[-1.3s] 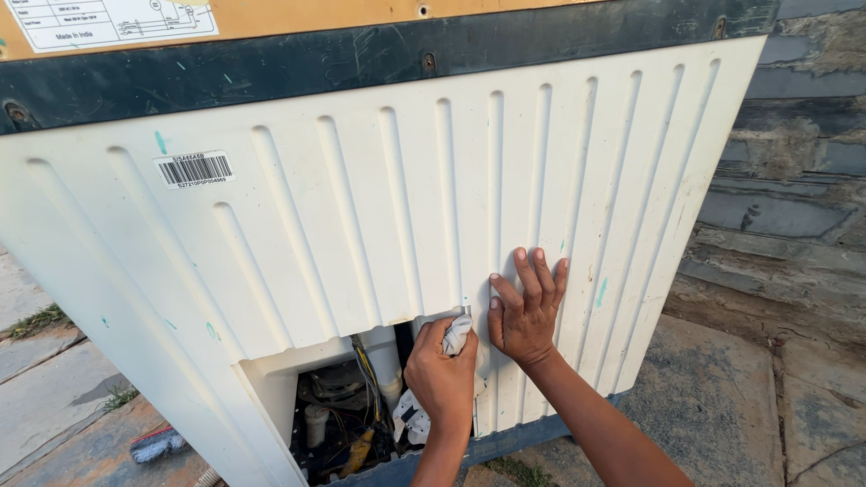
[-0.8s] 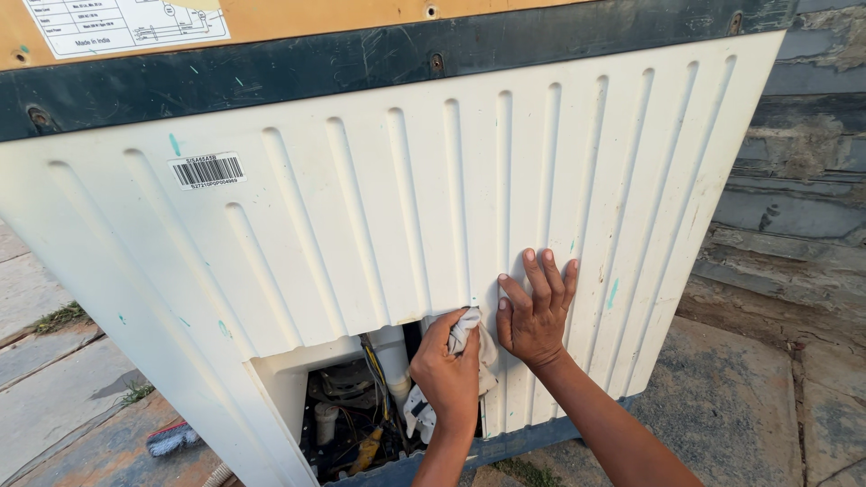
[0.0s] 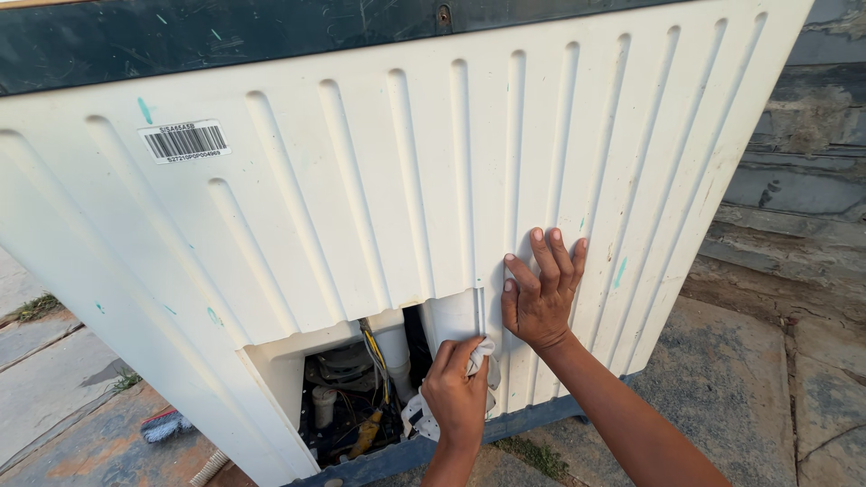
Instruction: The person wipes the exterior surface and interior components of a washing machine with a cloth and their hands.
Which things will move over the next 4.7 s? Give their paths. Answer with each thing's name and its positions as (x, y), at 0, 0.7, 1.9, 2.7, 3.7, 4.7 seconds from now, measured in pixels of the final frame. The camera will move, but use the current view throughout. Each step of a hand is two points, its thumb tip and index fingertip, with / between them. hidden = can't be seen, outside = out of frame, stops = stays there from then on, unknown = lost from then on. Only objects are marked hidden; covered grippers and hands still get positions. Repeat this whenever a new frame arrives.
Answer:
white-grey cleaning cloth: (453, 386) (441, 386) (430, 425) (427, 401) (432, 403) (472, 370)
left hand: (484, 358)/(478, 337) (485, 355)/(475, 339) (480, 429)/(479, 416) (471, 391)/(478, 375) (472, 399)/(481, 378) (482, 386)/(487, 350)

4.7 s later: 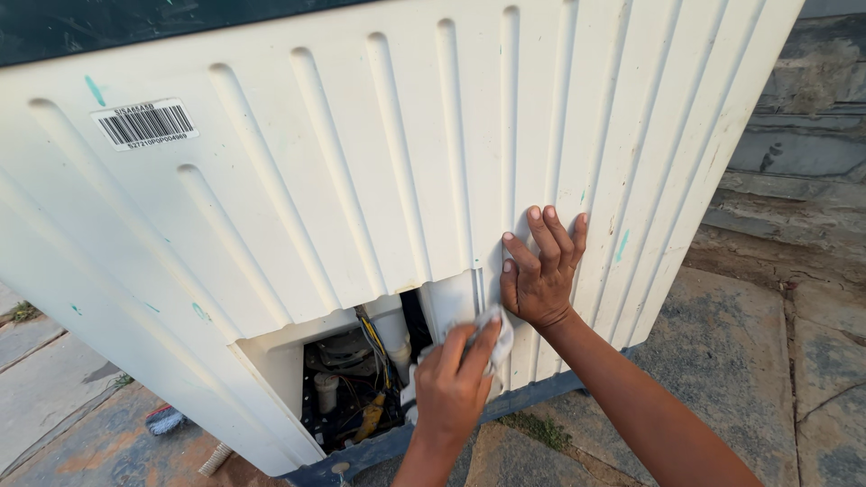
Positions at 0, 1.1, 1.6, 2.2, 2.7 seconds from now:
white-grey cleaning cloth: (474, 349) (446, 416) (446, 372) (448, 355) (431, 396)
left hand: (484, 365)/(489, 329) (497, 400)/(503, 388) (484, 337)/(490, 318) (474, 336)/(478, 321) (493, 362)/(497, 353)
right hand: (513, 259)/(507, 238) (501, 262)/(495, 241) (502, 266)/(495, 244) stops

